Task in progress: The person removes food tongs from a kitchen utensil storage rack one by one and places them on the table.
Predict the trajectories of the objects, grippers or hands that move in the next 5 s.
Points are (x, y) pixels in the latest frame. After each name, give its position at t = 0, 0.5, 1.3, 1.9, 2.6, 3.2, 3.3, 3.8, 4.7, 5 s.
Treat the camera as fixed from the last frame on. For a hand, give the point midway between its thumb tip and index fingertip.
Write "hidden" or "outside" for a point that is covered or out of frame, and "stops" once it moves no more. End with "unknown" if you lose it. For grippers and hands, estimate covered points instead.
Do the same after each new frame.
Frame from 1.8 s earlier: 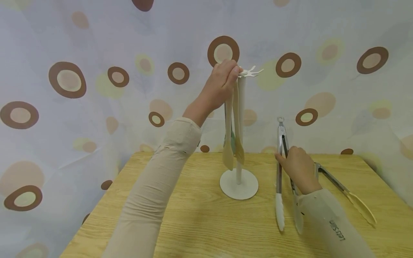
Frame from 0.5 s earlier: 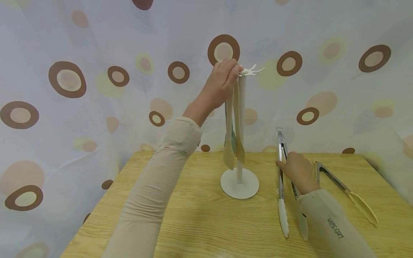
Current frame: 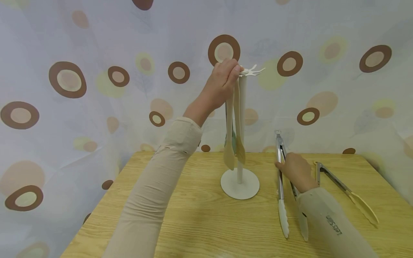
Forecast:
right hand: (282, 165) (280, 167) (278, 169) (276, 171) (277, 174) (276, 174) (277, 174) (277, 173) (270, 133) (269, 111)

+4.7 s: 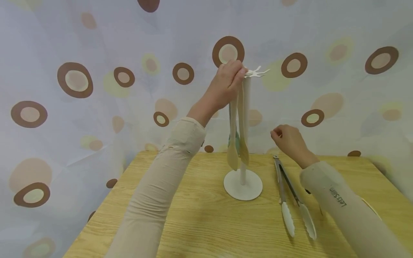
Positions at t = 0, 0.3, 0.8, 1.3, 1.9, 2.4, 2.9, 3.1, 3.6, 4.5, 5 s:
small green tongs: (232, 122) (232, 122) (232, 122) (232, 122) (232, 122) (232, 122) (232, 122) (232, 122) (235, 121) (229, 118) (226, 116)
left hand: (247, 77) (247, 78) (248, 74) (242, 70) (227, 81) (228, 92) (236, 102) (238, 106) (238, 118) (236, 119) (232, 117)
right hand: (274, 134) (273, 112) (272, 94) (275, 81) (264, 73) (258, 74) stops

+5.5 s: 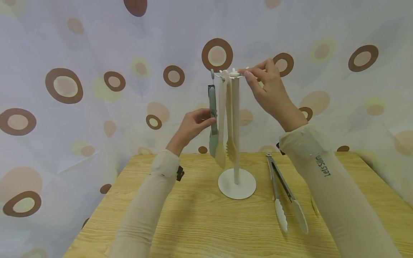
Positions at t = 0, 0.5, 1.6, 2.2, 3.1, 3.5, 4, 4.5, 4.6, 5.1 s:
small green tongs: (214, 115) (207, 116) (187, 137) (176, 149) (165, 168) (164, 176) (164, 183) (166, 185) stops
left hand: (220, 117) (214, 117) (194, 134) (182, 145) (173, 162) (174, 168) (175, 175) (176, 178) stops

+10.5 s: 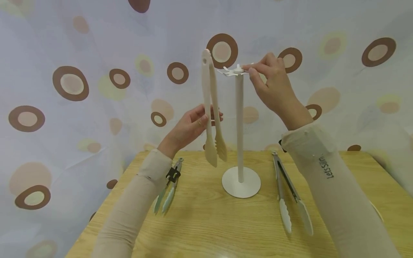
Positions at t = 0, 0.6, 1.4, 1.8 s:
beige plastic tongs: (212, 108) (206, 110) (204, 136) hidden
left hand: (217, 115) (213, 115) (211, 134) unknown

